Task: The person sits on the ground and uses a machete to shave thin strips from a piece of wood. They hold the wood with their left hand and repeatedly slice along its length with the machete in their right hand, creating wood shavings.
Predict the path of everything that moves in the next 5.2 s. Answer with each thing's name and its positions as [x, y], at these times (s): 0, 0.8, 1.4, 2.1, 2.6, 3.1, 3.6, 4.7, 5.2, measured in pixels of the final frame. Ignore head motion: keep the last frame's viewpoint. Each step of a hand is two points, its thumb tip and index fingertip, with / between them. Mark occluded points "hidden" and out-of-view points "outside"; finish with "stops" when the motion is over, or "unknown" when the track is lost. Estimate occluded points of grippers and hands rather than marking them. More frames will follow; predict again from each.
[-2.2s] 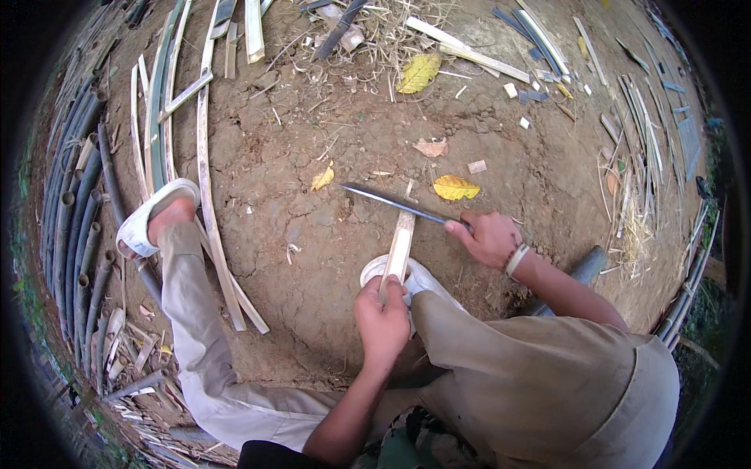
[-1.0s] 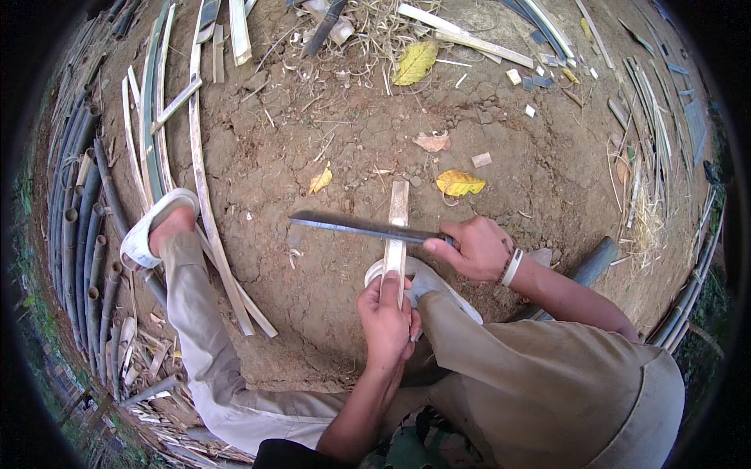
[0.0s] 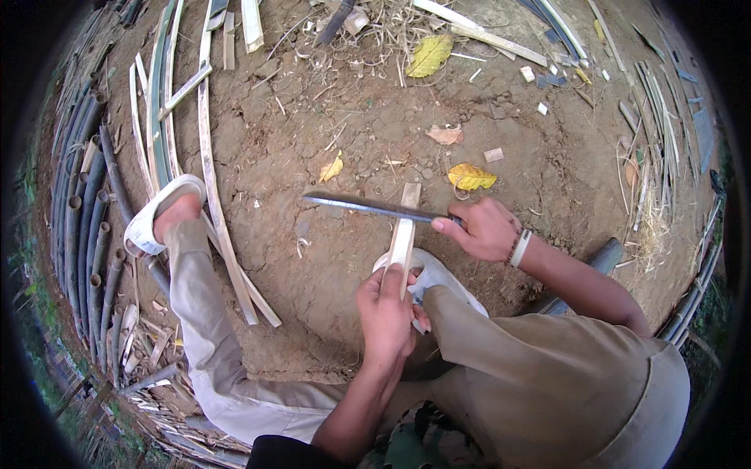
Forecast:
machete: [387, 210] [377, 211] [375, 224] [421, 195] [440, 209] [476, 170] [470, 181] [472, 187] [475, 187]
short pale bamboo slat: [404, 238] [402, 240] [398, 239] [397, 243] [395, 235] [403, 244] [393, 246] [412, 245] [483, 194]
left hand: [394, 264]/[410, 281] [393, 265]/[410, 282] [389, 260]/[406, 279] [386, 259]/[404, 276] [379, 259]/[396, 273] [392, 281]/[405, 292] [377, 281]/[384, 305] [391, 278]/[407, 292] [463, 274]/[449, 265]
right hand: [436, 228]/[463, 230] [428, 233]/[453, 232] [432, 217]/[458, 218] [465, 218]/[488, 226] [488, 226]/[505, 232] [508, 208]/[509, 233] [496, 223]/[507, 224] [493, 237]/[504, 227] [486, 213]/[475, 213]

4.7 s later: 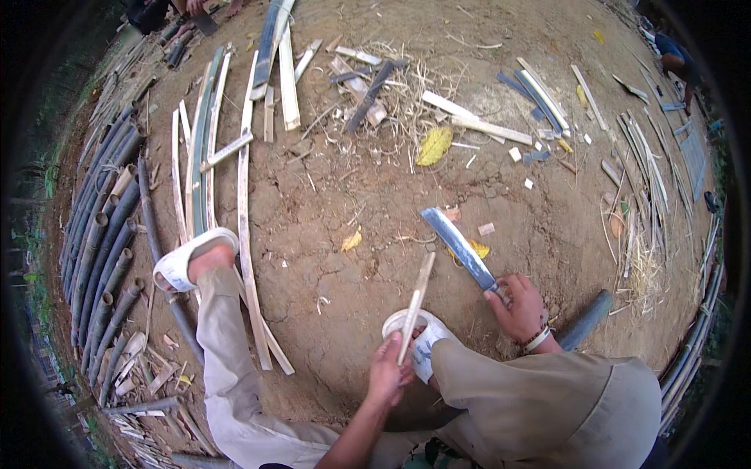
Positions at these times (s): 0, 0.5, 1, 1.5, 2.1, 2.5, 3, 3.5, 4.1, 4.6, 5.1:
short pale bamboo slat: [417, 305] [472, 261] [503, 237] [534, 234] [574, 113] stops
short bamboo slat with dark back: [370, 96] [370, 96] [370, 96] [366, 97] [348, 150] [394, 276] [406, 289] [405, 288] [405, 288] [401, 284] [407, 289]
left hand: [398, 333]/[411, 345] [460, 330]/[449, 323] [345, 191]/[340, 187] [347, 126]/[338, 123] [320, 172]/[315, 167] [376, 307]/[366, 298] [393, 321]/[385, 310] [388, 326]/[374, 303] [383, 325]/[380, 332] [368, 319]/[369, 333] [375, 326]/[380, 329]
right hand: [486, 297]/[496, 289] [479, 278]/[471, 279] [510, 260]/[518, 250] [544, 251]/[551, 236] [523, 235]/[529, 227] [487, 300]/[503, 279] [487, 300]/[495, 286] stops

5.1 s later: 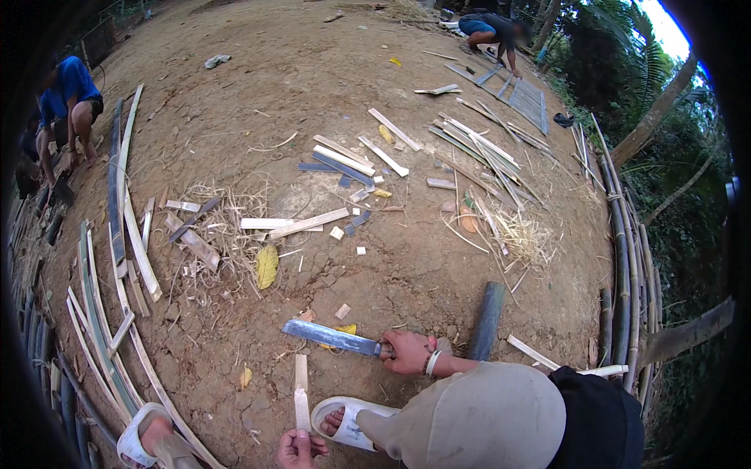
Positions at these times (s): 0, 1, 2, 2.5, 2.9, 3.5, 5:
machete: [347, 341] [320, 350] [305, 361] [287, 344] [276, 353] [283, 348] [272, 375]
short bamboo slat with dark back: [302, 395] [305, 397] [308, 391] [291, 387] [293, 395] [277, 393] [276, 385]
left hand: [299, 433]/[306, 433] [314, 435]/[324, 437] [330, 425]/[337, 416] [344, 405]/[346, 389] [242, 425]/[237, 408] [281, 414]/[290, 422] [260, 400]/[280, 394]
right hand: [387, 360]/[388, 345] [354, 362]/[372, 360] [342, 396]/[350, 390] [332, 403]/[329, 386] [331, 387]/[323, 373] [321, 378]/[330, 371] [314, 388]/[322, 383]

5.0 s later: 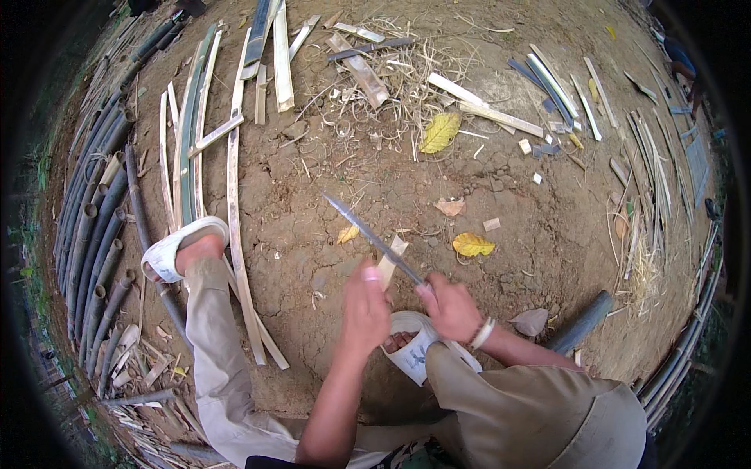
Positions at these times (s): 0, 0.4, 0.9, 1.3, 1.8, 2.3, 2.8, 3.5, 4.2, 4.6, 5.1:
machete: [385, 249] [488, 175] [396, 223] [387, 241] [394, 235] [409, 243] [384, 238] [383, 202] [400, 263] [385, 299] [356, 324]
short bamboo slat with dark back: [388, 263] [390, 261] [392, 265] [393, 266] [387, 268] [387, 261] [382, 259] [384, 259] [386, 287] [396, 303] [398, 301]
left hand: [365, 274]/[381, 273] [372, 264]/[389, 278] [374, 271]/[380, 269] [372, 264]/[384, 279] [382, 278]/[377, 264] [369, 272]/[370, 262] [365, 269]/[379, 264] [369, 267]/[385, 267] [382, 315]/[386, 320] [397, 338]/[400, 333] [396, 335]/[393, 335]
right hand: [428, 289]/[433, 286] [489, 273]/[453, 282] [437, 273]/[440, 303] [422, 275]/[431, 283] [428, 271]/[429, 295] [437, 278]/[449, 283] [420, 275]/[431, 282] [431, 273]/[435, 291] [435, 299]/[449, 306] [435, 331]/[448, 322] [414, 340]/[428, 332]

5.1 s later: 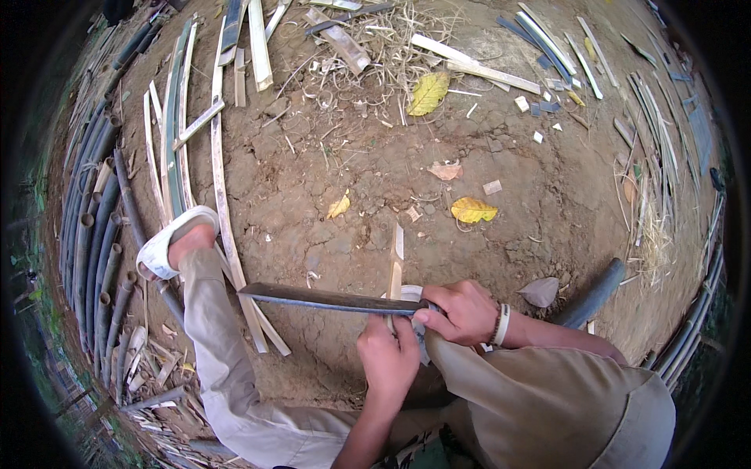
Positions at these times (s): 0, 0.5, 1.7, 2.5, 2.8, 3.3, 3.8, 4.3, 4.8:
machete: [352, 304] [346, 284] [363, 266] [347, 281] [357, 270] [387, 244] [429, 235] [366, 284] [366, 298]
short bamboo slat with dark back: [395, 276] [399, 266] [406, 264] [401, 265] [401, 263] [396, 267] [388, 267] [400, 264] [400, 262]
left hand: [395, 313]/[393, 313] [385, 314]/[387, 310] [394, 299]/[389, 289] [389, 305]/[379, 289] [392, 304]/[383, 287] [377, 301]/[375, 287] [370, 299]/[360, 276] [398, 310]/[381, 280] [403, 309]/[386, 283]
right hand: [415, 318]/[431, 308] [413, 308]/[431, 300] [430, 286]/[447, 291] [425, 287]/[445, 287] [428, 282]/[448, 287] [442, 260]/[461, 269] [467, 262]/[481, 278] [445, 305]/[455, 308] [439, 303]/[460, 299]

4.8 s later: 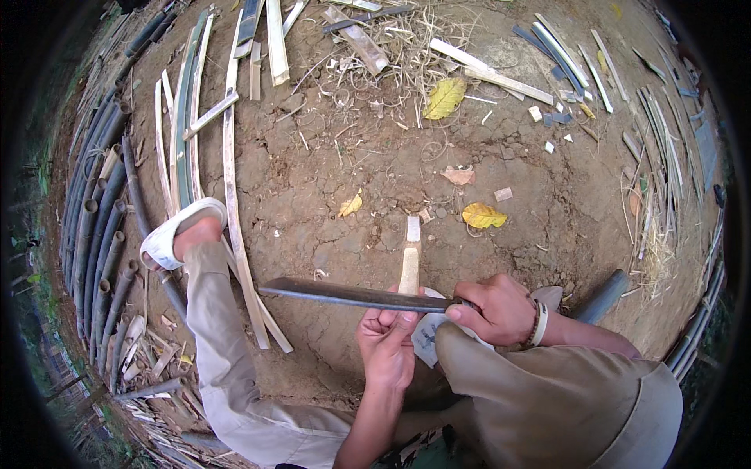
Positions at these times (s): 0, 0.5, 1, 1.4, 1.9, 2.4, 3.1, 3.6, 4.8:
machete: [375, 299] [370, 293] [361, 295] [380, 249] [386, 238] [397, 234] [411, 248] [423, 244] [432, 254]
short bamboo slat with dark back: [411, 265] [412, 264] [409, 264] [410, 269] [406, 267] [402, 261] [395, 268] [398, 270] [392, 263]
left hand: [411, 312]/[395, 285] [415, 314]/[399, 293] [406, 313]/[386, 282] [408, 309]/[390, 281] [401, 305]/[383, 280] [393, 301]/[379, 275] [374, 311]/[369, 285] [379, 308]/[371, 281] [371, 311]/[365, 286]
right hand: [448, 307]/[467, 304] [441, 308]/[458, 305] [435, 304]/[452, 302] [439, 272]/[457, 277] [439, 265]/[457, 270] [448, 266]/[467, 275] [462, 277]/[478, 283] [468, 273]/[485, 281] [479, 280]/[493, 288]

